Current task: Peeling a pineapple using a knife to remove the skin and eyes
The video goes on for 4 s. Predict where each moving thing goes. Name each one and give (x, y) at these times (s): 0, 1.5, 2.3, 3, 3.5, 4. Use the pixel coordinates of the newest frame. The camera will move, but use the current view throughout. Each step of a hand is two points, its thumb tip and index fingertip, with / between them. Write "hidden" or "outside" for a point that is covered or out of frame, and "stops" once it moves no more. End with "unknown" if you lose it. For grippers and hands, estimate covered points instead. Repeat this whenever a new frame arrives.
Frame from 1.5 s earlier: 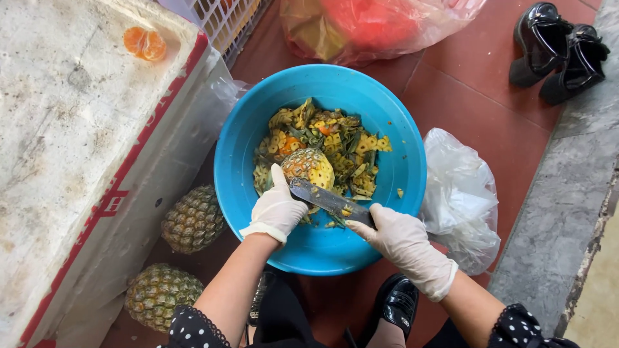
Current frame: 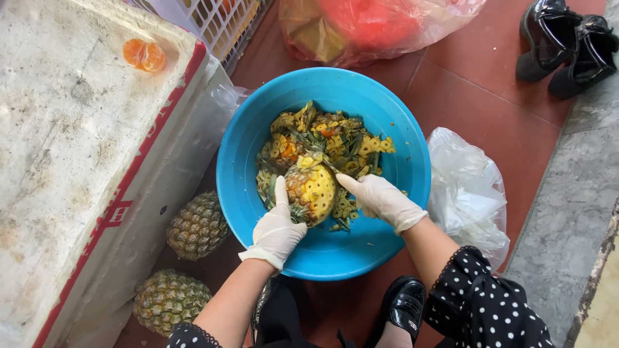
dark-bladed knife: (335, 172) (329, 183) (329, 187) (341, 181) (333, 205) (334, 222)
left hand: (305, 226)/(278, 178) (316, 219)/(277, 199) (316, 224)/(277, 201) (314, 233)/(277, 199) (307, 233)/(267, 196) (305, 236)/(259, 201)
right hand: (336, 174)/(358, 204) (338, 199)/(358, 215) (334, 198)/(360, 214) (351, 190)/(370, 220) (348, 220)/(375, 237) (350, 244)/(378, 242)

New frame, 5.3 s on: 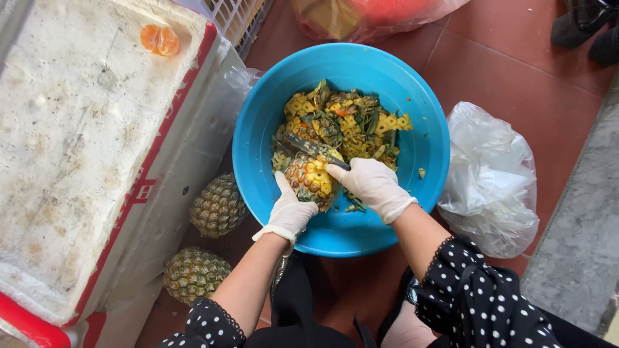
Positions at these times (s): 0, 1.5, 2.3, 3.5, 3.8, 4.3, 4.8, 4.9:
partly peeled pineapple: (313, 178) (308, 168) (309, 170) (306, 167) (308, 170) (304, 172) (310, 167) (310, 166)
dark-bladed knife: (325, 158) (347, 191) (354, 181) (331, 153) (333, 150) (350, 164) (347, 201) (346, 196)
left hand: (313, 213)/(278, 177) (312, 200)/(293, 191) (312, 204)/(282, 187) (311, 199)/(287, 184) (314, 202)/(282, 184) (308, 207)/(275, 179) (315, 209)/(273, 173) (315, 207)/(273, 173)
right hand: (327, 165)/(353, 180) (357, 207)/(390, 207) (352, 190)/(376, 203) (343, 157)/(371, 179) (334, 152)/(359, 179) (360, 169)/(376, 210) (355, 220)/(385, 224) (353, 215)/(385, 217)

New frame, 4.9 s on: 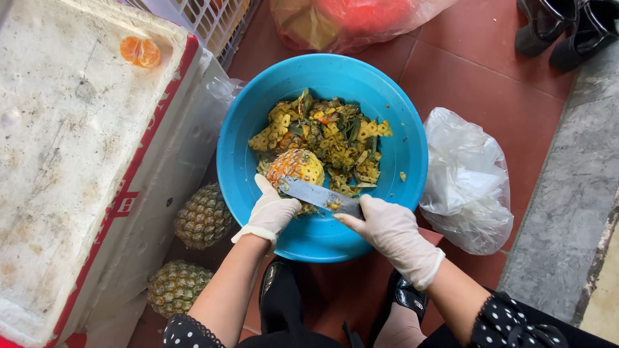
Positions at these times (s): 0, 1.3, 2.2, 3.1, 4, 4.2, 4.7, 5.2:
dark-bladed knife: (331, 200) (328, 170) (332, 198) (324, 171) (332, 172) (333, 167) (334, 180) (322, 182)
left hand: (301, 212)/(258, 179) (297, 221)/(262, 179) (315, 194)/(263, 182) (306, 207)/(270, 171) (296, 211)/(264, 176) (297, 211)/(266, 175) (304, 203)/(287, 194) (309, 202)/(271, 192)
right hand: (338, 218)/(369, 219) (334, 177)/(354, 211) (340, 214)/(370, 216) (324, 180)/(349, 198) (336, 180)/(359, 213) (339, 175)/(357, 211) (353, 208)/(365, 207) (325, 193)/(352, 206)

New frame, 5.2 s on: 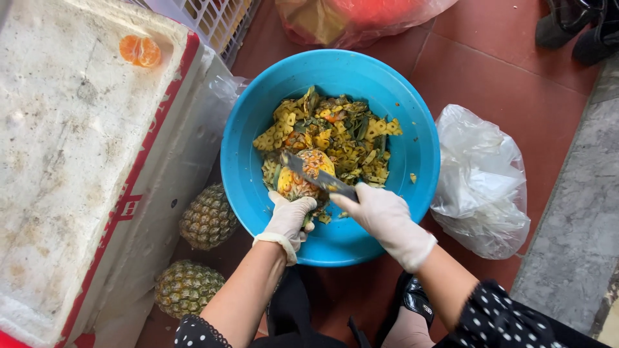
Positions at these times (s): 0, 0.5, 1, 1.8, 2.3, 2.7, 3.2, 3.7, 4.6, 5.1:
dark-bladed knife: (329, 183) (327, 176) (340, 199) (341, 169) (339, 196) (326, 171) (335, 165) (341, 193) (344, 197) (339, 190)
left hand: (315, 202)/(277, 192) (310, 207)/(273, 192) (306, 210)/(271, 196) (310, 216)/(272, 191) (307, 210)/(273, 195) (307, 212)/(272, 194) (309, 214)/(274, 191) (311, 206)/(270, 180) (304, 210)/(269, 184) (300, 216)/(268, 187)
right hand: (332, 194)/(359, 207) (334, 189)/(358, 206) (351, 219)/(375, 223) (342, 175)/(365, 199) (347, 212)/(373, 221) (327, 178)/(353, 198) (340, 173)/(363, 204) (355, 207)/(381, 230) (352, 213)/(378, 224) (348, 206)/(366, 227)

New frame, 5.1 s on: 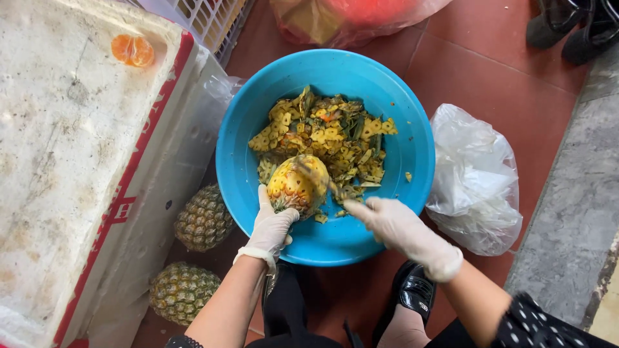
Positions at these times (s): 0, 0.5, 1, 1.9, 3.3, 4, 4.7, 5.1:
partly peeled pineapple: (297, 185) (296, 186) (298, 190) (314, 173) (314, 159) (308, 163) (315, 161) (315, 166)
dark-bladed knife: (334, 189) (321, 172) (324, 171) (387, 145) (337, 148) (344, 153) (346, 180) (331, 148)
left hand: (296, 216)/(263, 187) (295, 215)/(262, 186) (297, 220)/(264, 186) (311, 209)/(274, 166) (315, 190)/(280, 144) (307, 196)/(274, 152) (310, 198)/(279, 150) (312, 203)/(282, 154)
right hand: (343, 206)/(361, 226) (334, 180)/(357, 198) (329, 182)/(354, 210) (401, 162)/(398, 203) (341, 158)/(359, 177) (346, 167)/(369, 197) (355, 200)/(382, 210) (336, 157)/(357, 176)

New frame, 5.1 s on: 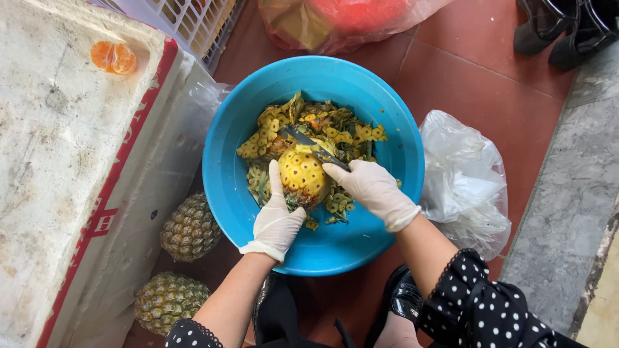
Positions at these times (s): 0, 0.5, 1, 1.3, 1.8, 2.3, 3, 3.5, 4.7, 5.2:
dark-bladed knife: (321, 155) (328, 161) (337, 143) (340, 171) (347, 154) (337, 155) (339, 147) (329, 168) (337, 191) (349, 156)
left hand: (302, 211)/(272, 161) (300, 218)/(270, 171) (300, 218)/(270, 170) (294, 209)/(264, 168) (294, 208)/(264, 170) (297, 206)/(263, 171) (301, 205)/(266, 173) (307, 198)/(269, 175) (303, 189)/(297, 188) (301, 189)/(296, 196)
right hand: (326, 163)/(348, 183) (332, 172)/(357, 190) (344, 150)/(353, 195) (348, 190)/(366, 222) (348, 164)/(361, 209) (342, 167)/(351, 206) (341, 160)/(364, 184) (331, 183)/(359, 198) (347, 214)/(372, 227) (350, 161)/(360, 195)

